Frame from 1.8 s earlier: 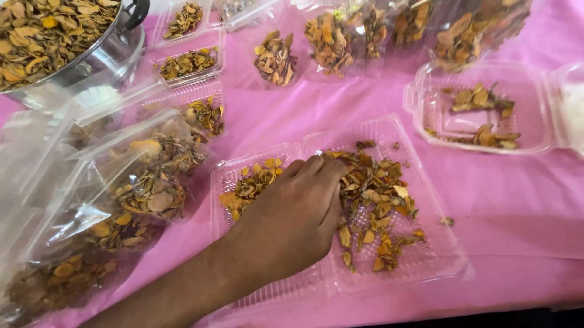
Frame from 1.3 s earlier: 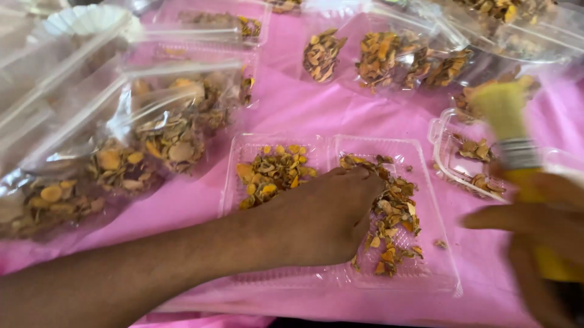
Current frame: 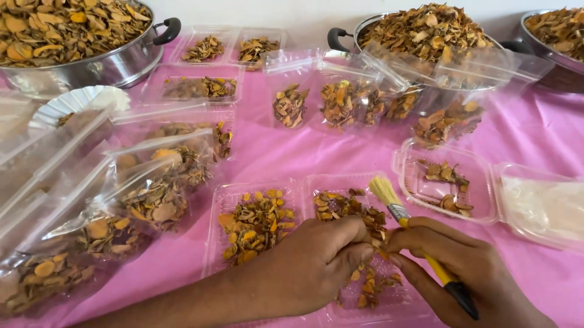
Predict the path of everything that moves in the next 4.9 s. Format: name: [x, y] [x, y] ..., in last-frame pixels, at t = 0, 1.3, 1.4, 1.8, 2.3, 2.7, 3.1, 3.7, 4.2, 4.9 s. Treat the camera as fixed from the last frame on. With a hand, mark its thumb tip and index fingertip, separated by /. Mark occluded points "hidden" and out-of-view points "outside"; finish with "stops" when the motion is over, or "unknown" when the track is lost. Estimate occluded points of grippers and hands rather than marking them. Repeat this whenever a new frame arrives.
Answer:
yellow-handled paintbrush: [422, 246] hidden hidden [445, 279] [428, 263] [419, 257] [400, 258] [439, 314] [482, 323] [421, 244]
dried turmeric slice: [380, 244] [355, 235] [359, 231] [357, 231] [378, 245] [384, 262] [377, 273] [360, 243] hidden hidden
left hand: [369, 249]/[358, 259] [355, 237]/[357, 243] [352, 235]/[355, 237] [353, 234]/[355, 233] [368, 253]/[369, 262] [376, 267]/[387, 274] [373, 288]/[368, 288] [355, 259]/[349, 261] [336, 251]/[326, 259] [358, 254]/[372, 247]

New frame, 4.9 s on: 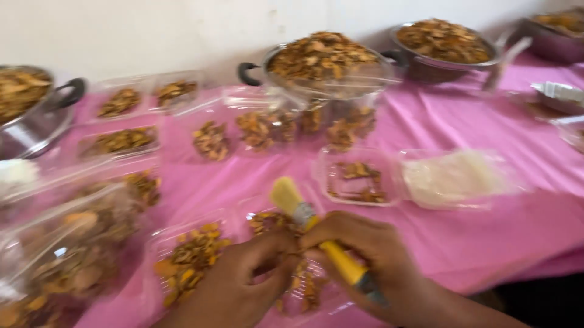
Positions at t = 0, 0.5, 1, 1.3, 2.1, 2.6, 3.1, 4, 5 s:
yellow-handled paintbrush: [324, 240] [403, 162] [338, 220] [316, 224] [325, 249] [327, 244] [344, 252] [368, 232] [324, 251]
dried turmeric slice: hidden hidden hidden hidden [301, 244] [290, 243] [274, 227] [279, 227] [293, 251]
left hand: [293, 264]/[306, 253] [277, 258]/[277, 224] [278, 256]/[280, 234] [276, 253]/[281, 250] [296, 254]/[291, 265] [288, 264]/[279, 268] [272, 236]/[261, 248] [277, 239]/[268, 251] [292, 258]/[290, 264]
right hand: [312, 251]/[306, 243] [386, 174]/[377, 175] [340, 236]/[312, 239] [310, 258]/[306, 257] [300, 259]/[306, 268] [310, 256]/[297, 240] [358, 267]/[337, 241] [365, 252]/[338, 223] [302, 277]/[296, 265]

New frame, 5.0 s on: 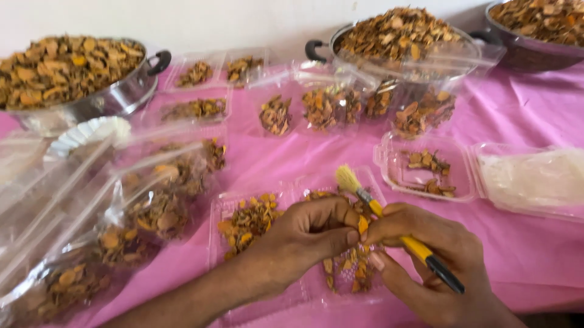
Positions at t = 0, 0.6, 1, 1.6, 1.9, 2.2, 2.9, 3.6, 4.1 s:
yellow-handled paintbrush: [398, 231] [494, 231] [463, 229] [391, 225] [483, 163] [476, 157] [389, 200] [407, 192] [390, 211]
dried turmeric slice: [362, 225] [346, 214] [344, 208] [356, 223] hidden hidden hidden hidden hidden
left hand: [360, 232]/[356, 238] [340, 228]/[329, 228] [340, 224]/[329, 221] [347, 248]/[345, 243] [328, 219]/[334, 222] [320, 223]/[324, 231] [327, 233]/[328, 237] [347, 238]/[333, 249] [355, 234]/[344, 250]
right hand: [370, 252]/[365, 239] [474, 230]/[473, 261] unknown

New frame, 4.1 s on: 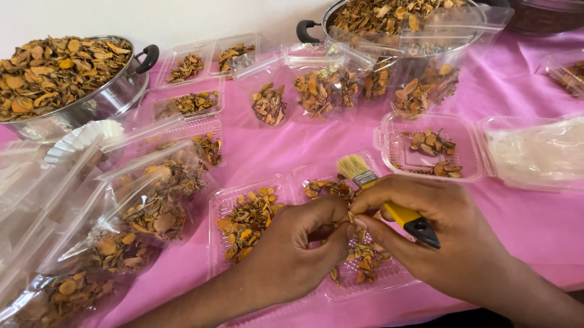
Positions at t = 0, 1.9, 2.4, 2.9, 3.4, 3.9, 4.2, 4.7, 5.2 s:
yellow-handled paintbrush: [388, 201] [368, 207] [401, 217] [413, 252] [398, 191] [501, 107] [435, 152] [382, 189] [395, 202]
dried turmeric slice: [351, 217] hidden hidden [334, 197] [344, 199] hidden hidden hidden hidden
right hand: [357, 221]/[352, 216] [403, 252]/[372, 215] [414, 247]/[389, 211] [420, 295]/[406, 264] [378, 208]/[368, 185] [458, 111]/[462, 110] [434, 176]/[398, 162] [371, 223]/[365, 226] [363, 218]/[357, 219]

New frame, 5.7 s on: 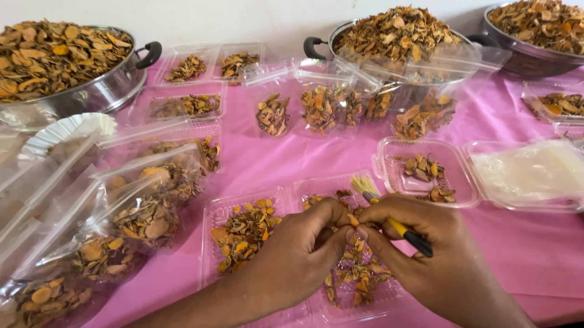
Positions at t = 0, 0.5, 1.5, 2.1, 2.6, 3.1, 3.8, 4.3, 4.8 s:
yellow-handled paintbrush: [391, 219] [388, 222] [407, 215] [440, 259] [432, 263] [395, 228] [391, 234] [392, 236] [415, 282]
dried turmeric slice: [353, 220] [351, 226] [337, 218] [340, 217] [339, 211] [356, 225] [359, 241] [355, 246] [345, 221]
left hand: [353, 231]/[350, 242] [348, 233]/[348, 242] [333, 234]/[326, 239] [336, 232]/[325, 236] [335, 223]/[331, 234] [349, 229]/[351, 240] [365, 252]/[364, 253] [350, 254]/[343, 254] [342, 240]/[330, 240]
right hand: [360, 231]/[353, 234] [358, 235]/[354, 237] [393, 227]/[368, 208] [451, 268]/[422, 247] [433, 307]/[411, 256] [367, 240]/[367, 231] [377, 266]/[371, 250] [367, 262]/[370, 246] [443, 300]/[410, 292]

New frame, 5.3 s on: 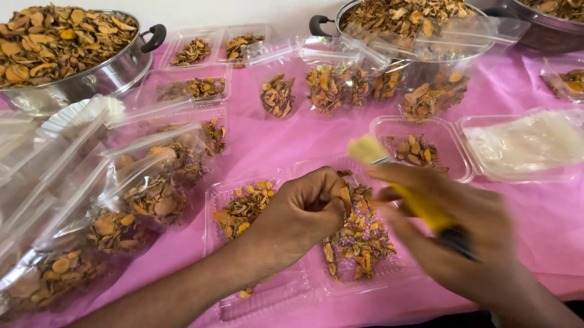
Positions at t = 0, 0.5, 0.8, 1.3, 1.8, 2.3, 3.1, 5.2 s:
yellow-handled paintbrush: [415, 199] [456, 132] [362, 186] [339, 178] [347, 174] [382, 191] hidden hidden
dried turmeric slice: hidden hidden hidden hidden hidden [346, 193] [336, 199] [350, 198]
left hand: [341, 208]/[338, 212] [310, 197]/[310, 215] [309, 204]/[315, 207] [299, 211]/[309, 205] [313, 204]/[318, 206] [340, 205]/[344, 203] [329, 205]/[334, 206] [350, 202]/[343, 216]
right hand: [393, 209]/[383, 182] [433, 138]/[418, 126] [350, 216]/[332, 216] [326, 213]/[322, 210] [326, 201]/[327, 208] [359, 227]/[350, 203] unknown

